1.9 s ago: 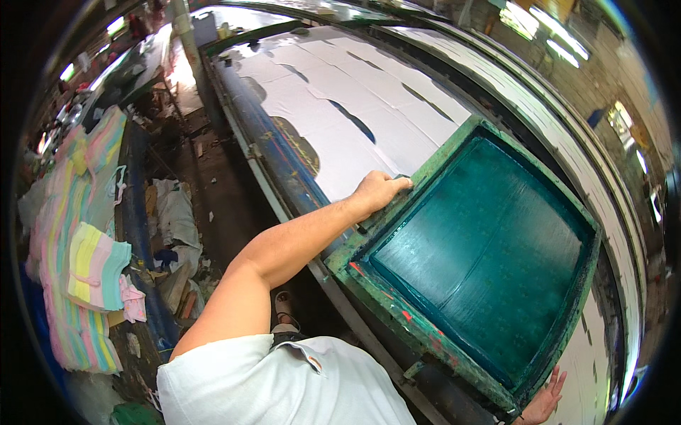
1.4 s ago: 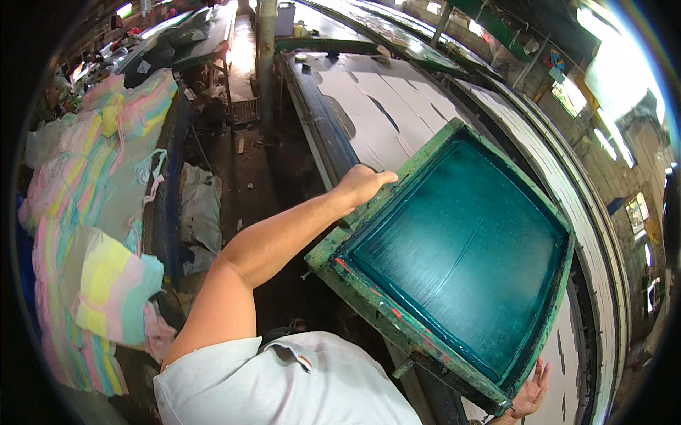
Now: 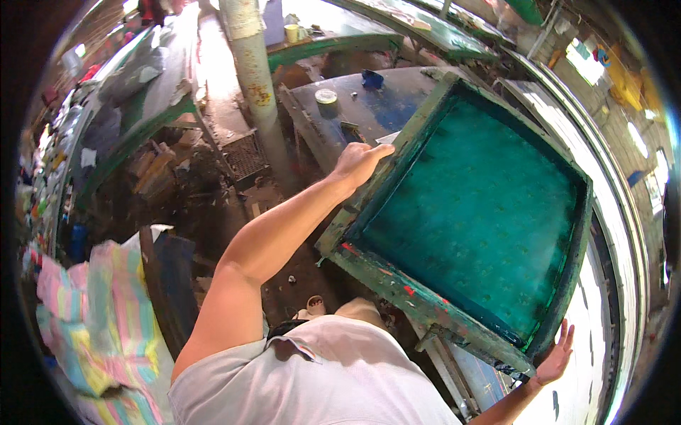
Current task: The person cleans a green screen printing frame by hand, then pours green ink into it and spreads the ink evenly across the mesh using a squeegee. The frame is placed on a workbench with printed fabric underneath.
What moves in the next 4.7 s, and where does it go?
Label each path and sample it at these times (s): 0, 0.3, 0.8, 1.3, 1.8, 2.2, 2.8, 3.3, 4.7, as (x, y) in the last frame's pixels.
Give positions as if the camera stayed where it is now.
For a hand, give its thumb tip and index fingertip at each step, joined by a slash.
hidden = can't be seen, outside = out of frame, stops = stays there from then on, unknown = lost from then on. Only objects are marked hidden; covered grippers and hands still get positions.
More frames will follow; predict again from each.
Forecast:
green screen printing frame: (479, 218) (487, 202) (469, 166) (425, 127) (452, 151) (453, 155) (433, 147) (429, 146) (419, 150)
long paint-stained squeegee: (431, 301) (436, 259) (416, 203) (372, 152) (403, 180) (397, 181) (373, 177) (371, 176) (365, 186)
left hand: (389, 147)/(377, 167) (418, 133)/(406, 146) (409, 111)/(397, 123) (381, 78)/(377, 89) (409, 93)/(400, 105) (407, 100)/(403, 109) (380, 87)/(380, 94) (375, 86)/(372, 94) (358, 103)/(356, 105)
right hand: (572, 351)/(572, 322) (571, 352)/(572, 323) (550, 314)/(551, 289) (494, 255)/(498, 241) (539, 294)/(538, 272) (530, 299)/(532, 279) (481, 271)/(480, 261) (481, 268)/(481, 256) (465, 265)/(477, 265)

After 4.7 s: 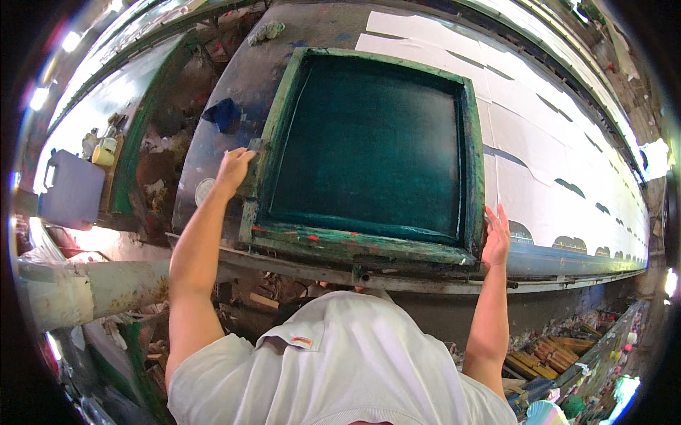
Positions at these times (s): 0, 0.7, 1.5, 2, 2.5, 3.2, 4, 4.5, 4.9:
green screen printing frame: (370, 151) (368, 151) (369, 151) (370, 149) (370, 143) (375, 142) (371, 134) (374, 142) (371, 156)
long paint-stained squeegee: (362, 242) (356, 240) (360, 234) (370, 178) (394, 90) (396, 75) (394, 74) (396, 84) (379, 154)
left hand: (251, 153)/(249, 154) (240, 201)/(238, 188) (271, 127)/(268, 134) (263, 130)/(263, 136) (260, 135)/(260, 139) (260, 134)/(259, 139) (258, 136)/(258, 141) (259, 135)/(260, 140) (264, 128)/(266, 134)
right hand: (498, 220)/(501, 204) (463, 216)/(462, 202) (391, 243)/(379, 229) (397, 187)/(383, 172) (408, 97)/(399, 89) (409, 82)/(399, 75) (412, 81)/(400, 72) (410, 92)/(399, 86) (403, 162)/(389, 154)

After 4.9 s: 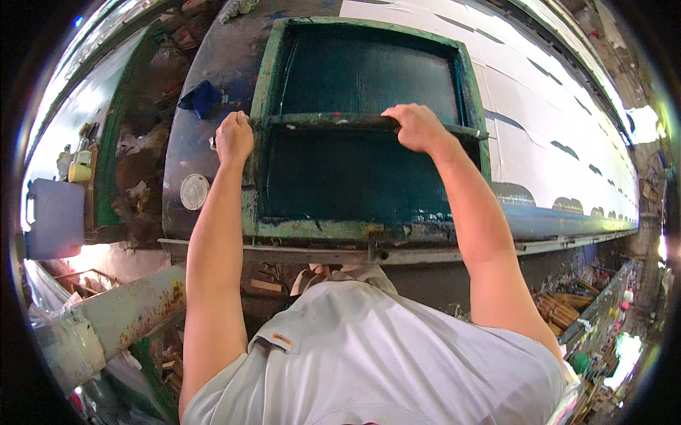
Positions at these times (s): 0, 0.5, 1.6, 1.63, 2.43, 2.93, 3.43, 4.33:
green screen printing frame: (367, 125) (373, 123) (375, 124) (375, 125) (420, 114) (523, 133) (538, 143) (542, 152)
long paint-stained squeegee: (375, 122) (374, 202) (368, 222) (368, 222) (405, 206) (509, 203) (533, 217) (539, 222)
left hand: (240, 112)/(242, 118) (244, 107)/(244, 112) (213, 125)/(206, 139) (212, 126)/(206, 140) (229, 89)/(228, 104) (410, 72)/(400, 81) (490, 125)/(478, 143) (510, 146)/(495, 161)
right hand: (400, 128)/(383, 120) (390, 211)/(383, 196) (464, 181)/(480, 154) (463, 181)/(480, 153) (509, 161)/(514, 138) (563, 175)/(568, 158) (572, 187)/(576, 172) (571, 192)/(576, 178)

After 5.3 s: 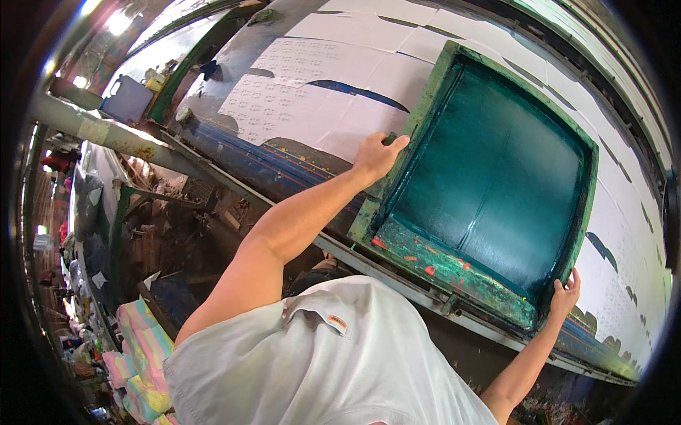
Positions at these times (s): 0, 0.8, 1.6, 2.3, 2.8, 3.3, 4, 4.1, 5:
long paint-stained squeegee: (455, 274) (468, 263) (481, 242) (522, 127) (522, 127) (525, 112) (522, 137) (515, 151) (465, 274)
left hand: (404, 140)/(389, 150) (405, 141)/(390, 151) (401, 139)/(398, 144) (386, 143)/(383, 145) (386, 141)/(381, 145) (385, 143)/(381, 145) (388, 139)/(383, 144) (387, 137)/(383, 142) (393, 136)/(393, 122)
right hand: (558, 283)/(575, 267) (490, 286)/(486, 264) (495, 253)/(489, 234) (526, 134)/(519, 122) (528, 135)/(520, 123) (532, 120)/(524, 106) (526, 143)/(519, 136) (520, 159)/(513, 151) (453, 283)/(467, 263)

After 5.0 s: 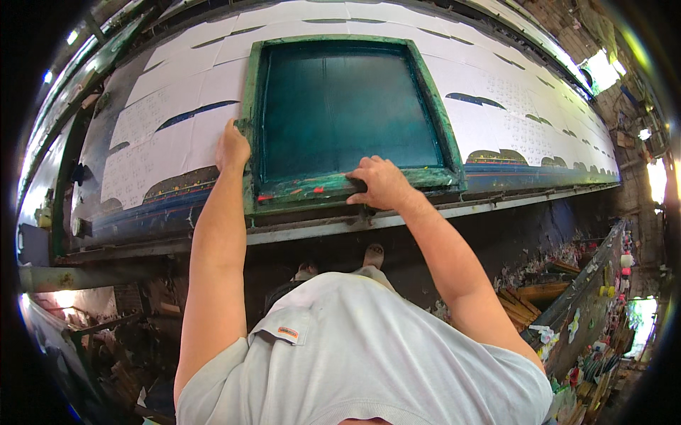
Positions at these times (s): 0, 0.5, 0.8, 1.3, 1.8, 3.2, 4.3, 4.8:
green screen printing frame: (346, 117) (332, 119) (354, 117) (356, 120) (380, 106) (470, 113) (455, 117) (458, 119)
long paint-stained squeegee: (356, 186) (331, 199) (354, 195) (359, 198) (380, 182) (477, 181) (477, 165) (477, 165)
left hand: (234, 128)/(230, 120) (210, 139)/(207, 138) (207, 141)/(204, 139) (214, 135)/(216, 157) (229, 112)/(246, 128) (375, 106)/(377, 119) (375, 106)/(365, 118) (379, 107)/(369, 120)
right hand: (352, 199)/(351, 177) (416, 155)/(418, 141) (438, 149)/(447, 133) (436, 149)/(445, 128) (457, 132)/(461, 116) (515, 152)/(518, 137) (489, 166)/(479, 160) (488, 166)/(479, 157)

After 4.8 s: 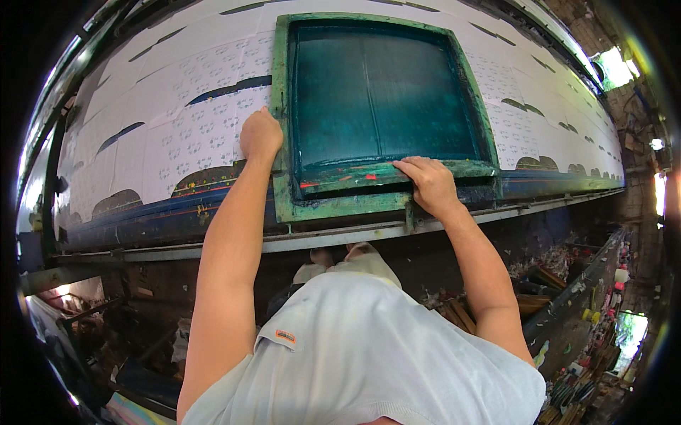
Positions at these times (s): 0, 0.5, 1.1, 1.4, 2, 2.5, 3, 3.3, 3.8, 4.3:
green screen printing frame: (383, 108) (379, 107) (375, 106) (375, 101) (373, 106) (380, 109) (383, 109) (381, 108) (397, 106) (391, 107)
long paint-stained squeegee: (396, 173) (383, 80) (373, 33) (373, 26) (375, 33) (388, 105) (399, 182) (407, 189) (396, 191) (389, 197)
left hand: (265, 107)/(264, 121) (259, 115)/(257, 127) (254, 122)/(253, 135) (255, 121)/(254, 133) (255, 120)/(253, 134) (262, 109)/(260, 121) (262, 105)/(259, 112) (251, 109)/(248, 115) (235, 119)/(229, 132) (228, 125)/(221, 137)
right hand: (414, 174)/(399, 162) (396, 83)/(382, 73) (380, 36)/(367, 30) (383, 30)/(371, 22) (380, 36)/(369, 29) (399, 110)/(387, 101) (404, 191)/(397, 174) (403, 211)/(401, 188) (483, 162)/(490, 147) (472, 153)/(480, 131)

